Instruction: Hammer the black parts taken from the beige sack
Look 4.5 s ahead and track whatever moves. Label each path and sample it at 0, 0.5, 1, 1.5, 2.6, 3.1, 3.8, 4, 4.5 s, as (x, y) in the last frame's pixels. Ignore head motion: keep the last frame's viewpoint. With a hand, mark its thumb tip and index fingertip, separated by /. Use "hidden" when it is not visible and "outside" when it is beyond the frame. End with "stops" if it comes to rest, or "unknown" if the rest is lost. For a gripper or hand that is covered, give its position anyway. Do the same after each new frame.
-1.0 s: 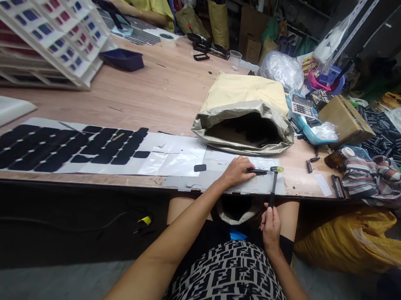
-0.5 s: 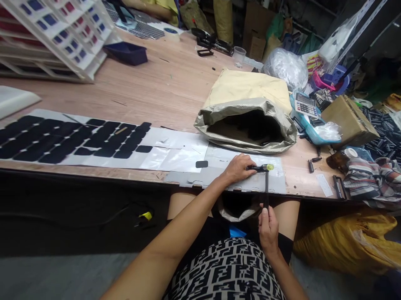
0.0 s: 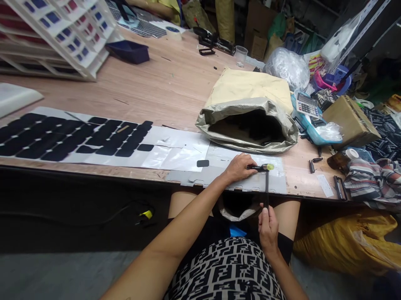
small hammer with yellow tip: (267, 186) (279, 191) (279, 192) (279, 190) (276, 189) (269, 187) (278, 192) stops
left hand: (256, 171)/(256, 167) (258, 169)/(256, 170) (244, 205)/(249, 203) (265, 143)/(265, 142) (257, 172)/(257, 169) (257, 172)/(258, 169) (258, 172)/(257, 169) (260, 178)/(257, 177) (255, 194)/(252, 188)
right hand: (265, 208)/(260, 205) (274, 206)/(266, 204) (273, 205)/(265, 205) (274, 207)/(265, 206) (271, 209)/(263, 209) (266, 210)/(259, 210) (275, 209)/(266, 207) stops

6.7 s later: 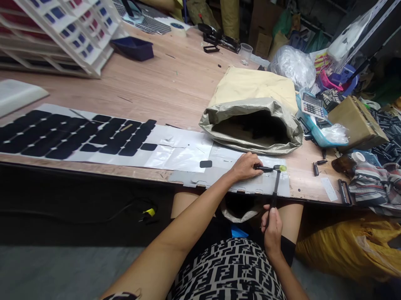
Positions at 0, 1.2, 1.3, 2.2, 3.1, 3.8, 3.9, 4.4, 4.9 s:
small hammer with yellow tip: (276, 187) (283, 192) (283, 192) (281, 190) (269, 187) (282, 192) stops
slim black part: hidden hidden hidden (263, 169) (262, 168) (255, 203) hidden hidden hidden
left hand: (262, 172)/(262, 168) (262, 141)/(261, 139) (260, 138)/(258, 136) (261, 171)/(262, 168) (262, 172)/(263, 168) (251, 204)/(254, 200) (245, 209)/(250, 203) (264, 137)/(263, 132) (262, 137)/(261, 132)

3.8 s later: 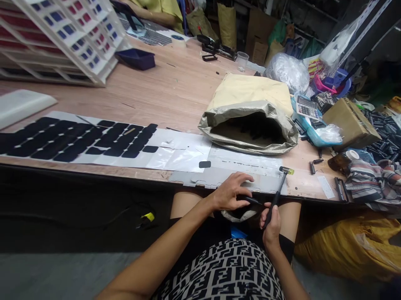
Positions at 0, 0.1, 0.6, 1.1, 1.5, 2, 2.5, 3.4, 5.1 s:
small hammer with yellow tip: (279, 191) (280, 191) (279, 191) (279, 190) (279, 191) (275, 189) (271, 186) (278, 192) (276, 194)
left hand: (248, 202)/(251, 199) (243, 207)/(248, 202) (260, 139)/(260, 134) (259, 138)/(258, 134) (259, 167)/(260, 164) (258, 171)/(261, 169) (257, 170)/(261, 168) (259, 165)/(257, 168) unknown
right hand: (276, 206)/(266, 206) (276, 206)/(267, 206) (275, 207)/(266, 207) (275, 207)/(265, 207) (275, 206)/(265, 207) (272, 208)/(264, 207) (268, 207)/(261, 207) (269, 206)/(266, 205) (262, 205)/(255, 207)

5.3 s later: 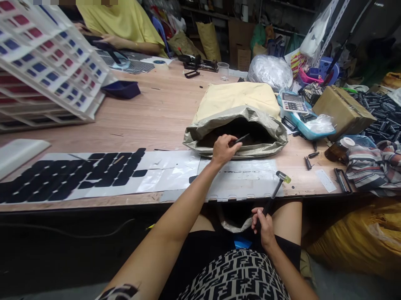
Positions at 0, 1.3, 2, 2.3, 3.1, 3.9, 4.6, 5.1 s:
small hammer with yellow tip: (274, 195) (262, 191) (277, 194) (276, 194) (276, 192) (263, 190) (259, 190) (265, 188)
slim black part: (239, 140) (254, 172) (255, 172) hidden hidden hidden hidden hidden
left hand: (241, 146)/(238, 143) (252, 175)/(252, 171) (253, 176)/(252, 173) (243, 210)/(245, 205) (245, 138)/(241, 137) (251, 174)/(252, 171) stops
right hand: (258, 209)/(253, 212) (261, 212)/(254, 218) (273, 208)/(264, 212) (273, 208)/(264, 212) (273, 210)/(263, 214) (263, 212)/(256, 218) (259, 212)/(252, 218) (265, 211)/(257, 215)

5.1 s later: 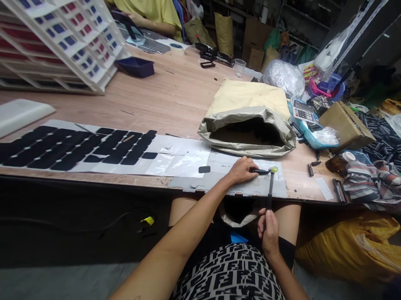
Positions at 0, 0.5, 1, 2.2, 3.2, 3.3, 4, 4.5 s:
small hammer with yellow tip: (271, 189) (282, 196) (282, 195) (279, 194) (268, 192) (267, 191) (281, 195) (281, 194)
slim black part: (259, 171) (252, 216) hidden hidden hidden hidden hidden hidden
slim black part: hidden hidden hidden (258, 172) (259, 172) (259, 172) (259, 182) hidden
left hand: (257, 174)/(259, 171) (250, 216)/(252, 214) (262, 155)/(261, 158) (257, 175)/(258, 172) (257, 174)/(259, 172) (257, 174)/(259, 172) (258, 186)/(259, 182) (259, 174)/(259, 171)
right hand: (269, 210)/(260, 214) (279, 208)/(269, 211) (278, 209)/(268, 212) (276, 212)/(266, 215) (267, 212)/(258, 217) (267, 212)/(257, 217) (279, 209)/(268, 212) (278, 209)/(267, 212)

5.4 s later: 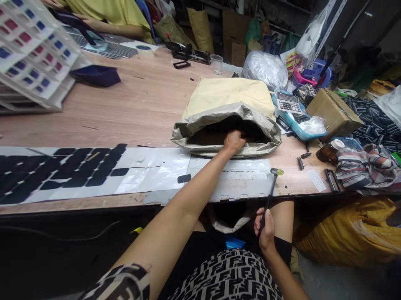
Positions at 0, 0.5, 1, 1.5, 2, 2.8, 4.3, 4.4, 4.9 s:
small hammer with yellow tip: (271, 192) (272, 191) (263, 190) (254, 191) (269, 190) (273, 192) (272, 192) (272, 192) (256, 192)
left hand: (247, 140)/(246, 136) (247, 176)/(248, 173) (246, 174)/(246, 171) (245, 174)/(248, 170) (245, 174)/(247, 171) (238, 213)/(241, 204) (246, 175)/(246, 170) stops
right hand: (269, 210)/(259, 214) (269, 210)/(260, 214) (263, 214)/(254, 220) (255, 214)/(248, 221) (266, 210)/(257, 214) (269, 208)/(259, 213) (269, 209)/(260, 215) (269, 211)/(260, 216) (257, 213)/(250, 222)

